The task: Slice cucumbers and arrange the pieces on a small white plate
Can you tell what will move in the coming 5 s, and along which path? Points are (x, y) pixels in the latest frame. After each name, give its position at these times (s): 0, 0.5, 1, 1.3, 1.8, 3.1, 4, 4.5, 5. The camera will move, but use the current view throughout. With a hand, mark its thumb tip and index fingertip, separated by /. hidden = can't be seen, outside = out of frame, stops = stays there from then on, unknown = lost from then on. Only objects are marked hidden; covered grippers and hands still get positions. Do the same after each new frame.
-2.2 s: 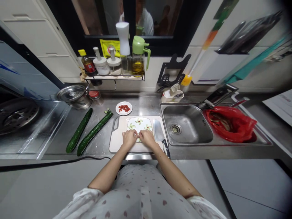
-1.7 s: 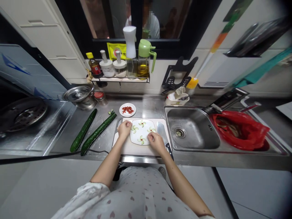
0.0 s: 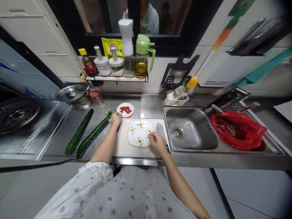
left hand: (120, 114)/(121, 115) (127, 120)/(127, 121) (130, 124)/(131, 125) (131, 125)/(131, 126) (128, 124)/(129, 123) (130, 129)/(130, 128) stops
right hand: (150, 136)/(149, 138) (142, 128)/(141, 129) (135, 125)/(134, 125) (134, 126)/(134, 126) (136, 127)/(135, 128) (135, 128)/(134, 130) stops

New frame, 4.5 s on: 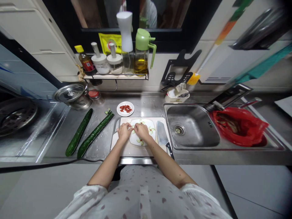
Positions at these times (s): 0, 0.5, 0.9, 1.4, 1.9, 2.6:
right hand: (136, 127)/(135, 128) (135, 127)/(135, 129) (135, 127)/(133, 128) (136, 128)/(134, 128) (155, 133)/(152, 132) (155, 140)/(155, 137)

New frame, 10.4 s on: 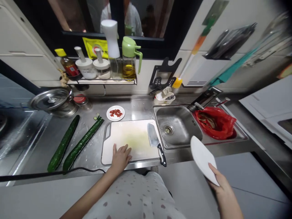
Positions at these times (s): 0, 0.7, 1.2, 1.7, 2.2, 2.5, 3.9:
empty white square plate: (204, 160) (167, 133) (148, 121) (139, 114) (137, 113) stops
left hand: (130, 155)/(132, 149) (138, 135)/(139, 135) (137, 127)/(135, 124) (130, 121)/(130, 117) (127, 121)/(129, 117) (127, 120)/(128, 118) (128, 118)/(128, 116)
right hand: (205, 165)/(206, 162) (169, 136)/(169, 134) (156, 122)/(156, 118) (147, 115)/(149, 112) (145, 114)/(148, 111) stops

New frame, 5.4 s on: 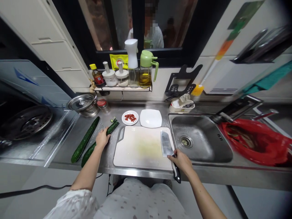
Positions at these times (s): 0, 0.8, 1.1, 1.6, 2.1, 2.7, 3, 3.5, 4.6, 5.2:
long cucumber with cut end: (99, 141) (113, 148) (115, 151) (115, 152) (116, 152) (116, 152) stops
black-handled kitchen knife: (170, 153) (169, 152) (169, 152) (169, 152) (169, 153) (151, 145) (146, 145) (144, 146) (144, 142) (145, 145)
left hand: (110, 134)/(108, 128) (124, 145)/(125, 136) (128, 150)/(130, 141) (131, 149)/(132, 138) (137, 146)/(139, 139) (138, 145)/(142, 139) stops
right hand: (169, 155)/(174, 155) (168, 156)/(173, 154) (168, 156)/(173, 154) (168, 156)/(174, 155) (168, 155)/(172, 154) (155, 152)/(155, 151) (150, 153)/(149, 151) (150, 155)/(147, 152) (149, 151)/(147, 148) (150, 153)/(148, 151)

